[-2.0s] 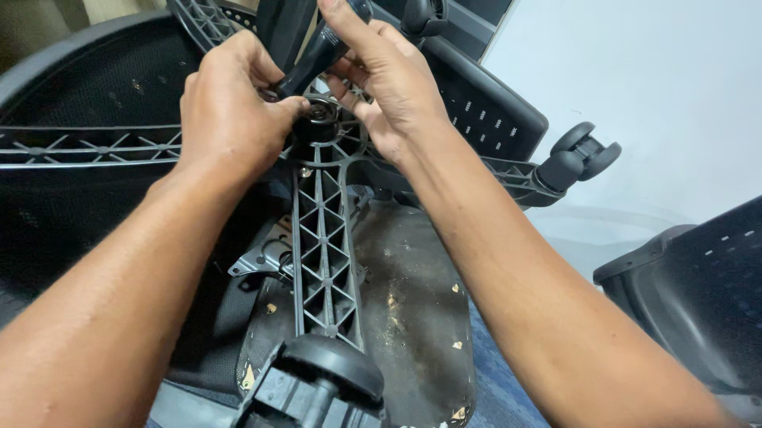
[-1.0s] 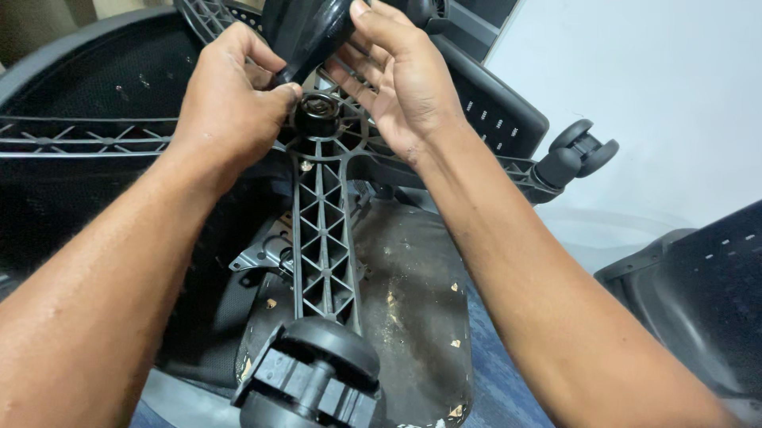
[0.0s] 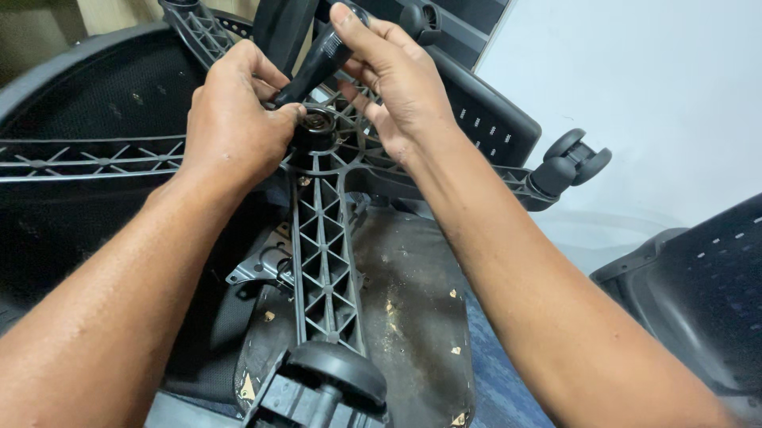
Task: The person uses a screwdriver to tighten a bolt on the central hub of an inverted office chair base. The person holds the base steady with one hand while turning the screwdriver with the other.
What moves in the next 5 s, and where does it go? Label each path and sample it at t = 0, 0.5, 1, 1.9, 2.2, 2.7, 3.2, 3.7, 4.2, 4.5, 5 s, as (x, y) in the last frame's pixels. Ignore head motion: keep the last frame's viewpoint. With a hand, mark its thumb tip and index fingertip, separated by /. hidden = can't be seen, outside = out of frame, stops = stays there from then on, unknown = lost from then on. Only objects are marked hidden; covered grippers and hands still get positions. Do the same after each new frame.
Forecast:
black-handled screwdriver: (319, 59) (311, 62) (322, 50) (319, 51) (316, 56) (311, 53) (323, 52) (320, 56) (312, 60) (327, 59) (336, 58)
left hand: (299, 111)/(274, 90) (299, 117)/(284, 84) (291, 93)/(279, 81) (291, 100)/(287, 84) (302, 107)/(282, 84) (291, 96)/(285, 83) (290, 93)/(291, 77) (305, 110)/(287, 80) (302, 107)/(278, 96) (299, 97)/(276, 95) (307, 107)/(302, 94)
right hand: (345, 21)/(343, 27) (335, 26)/(348, 36) (351, 25)/(345, 34) (332, 21)/(335, 36) (337, 26)/(334, 38) (322, 24)/(325, 39) (340, 36)/(331, 34) (347, 18)/(339, 37) (331, 15)/(322, 18) (349, 31)/(347, 19) (368, 24)/(351, 23)

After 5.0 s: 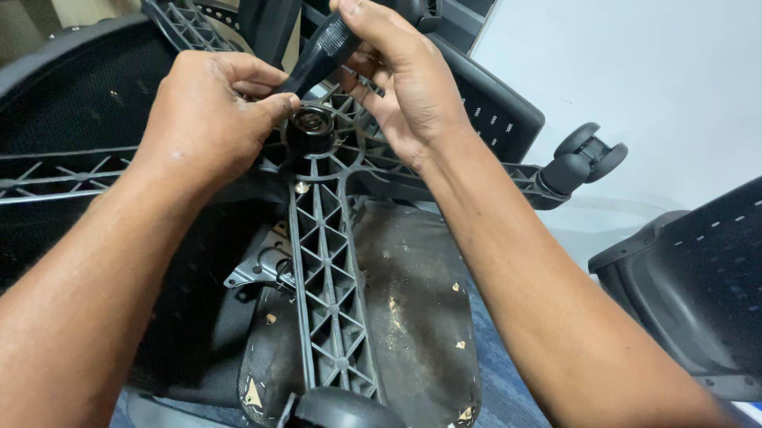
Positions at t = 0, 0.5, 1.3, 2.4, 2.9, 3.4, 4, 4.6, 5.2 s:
black-handled screwdriver: (323, 51) (313, 50) (322, 54) (318, 73) (308, 73) (319, 72) (330, 70) (329, 67) (336, 72)
left hand: (293, 104)/(286, 90) (294, 103)/(269, 92) (299, 106)/(294, 91) (295, 130)/(291, 107) (297, 126)/(292, 109) (308, 120)/(308, 104) (309, 128)/(310, 112) (299, 113)/(308, 104) (303, 115)/(311, 106)
right hand: (357, 15)/(338, 13) (355, 14)/(344, 6) (350, 8)/(341, 5) (343, 24)/(344, 34) (320, 43)/(322, 33) (340, 43)/(333, 37) (346, 41)/(340, 44) (346, 52)/(359, 25) (350, 57)/(366, 29)

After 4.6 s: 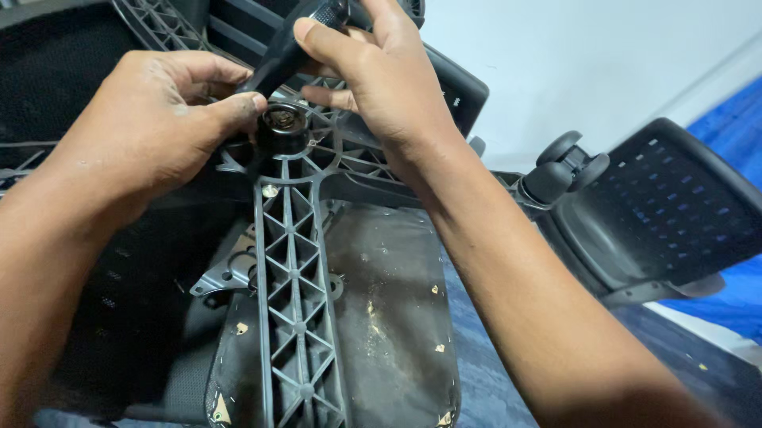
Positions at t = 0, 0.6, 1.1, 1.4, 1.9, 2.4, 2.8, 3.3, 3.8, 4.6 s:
black-handled screwdriver: (286, 52) (294, 57) (305, 61) (319, 57) (328, 62) (296, 65) (292, 52) (298, 56) (298, 53) (290, 55)
left hand: (259, 106)/(264, 94) (263, 108)/(268, 96) (295, 109)/(274, 84) (289, 94)/(285, 95) (297, 102)/(289, 97) (268, 109)/(254, 104) (262, 105)/(281, 88) (267, 105)/(279, 83) (265, 105)/(272, 80) (263, 108)/(266, 86)
right hand: (307, 35)/(311, 4) (311, 40)/(319, 8) (327, 15)/(319, 13) (340, 19)/(327, 14) (344, 20)/(329, 9) (303, 30)/(300, 20) (291, 13)/(305, 2) (318, 22)/(320, 25) (311, 15)/(311, 20) (316, 4)/(303, 3)

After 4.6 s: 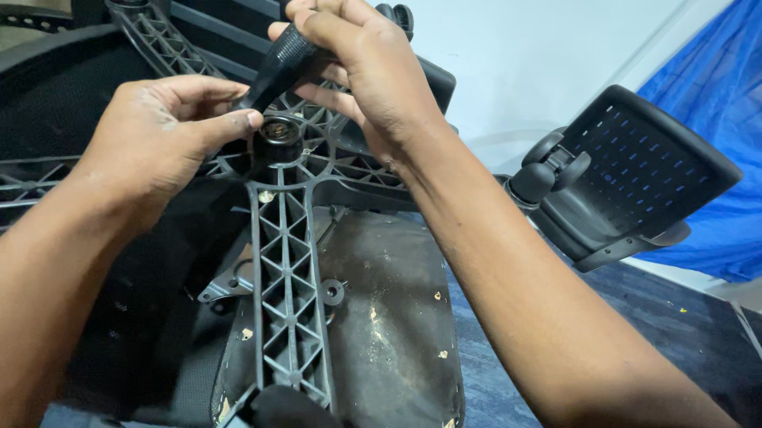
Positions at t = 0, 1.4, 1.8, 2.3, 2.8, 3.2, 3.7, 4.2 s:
black-handled screwdriver: (280, 68) (301, 63) (306, 61) (270, 105) (256, 117) (286, 102) (301, 98) (296, 100)
left hand: (254, 120)/(256, 98) (266, 104)/(272, 85) (264, 100)/(262, 74) (231, 146)/(225, 119) (198, 149)/(212, 129) (228, 125)/(248, 112) (255, 129)/(272, 110) (260, 140)/(272, 127)
right hand: (307, 19)/(292, 17) (334, 32)/(329, 22) (358, 33)/(348, 38) (314, 78)/(301, 76) (293, 97)/(276, 80) (326, 69)/(313, 73) (346, 68)/(334, 64) (320, 84)/(324, 72)

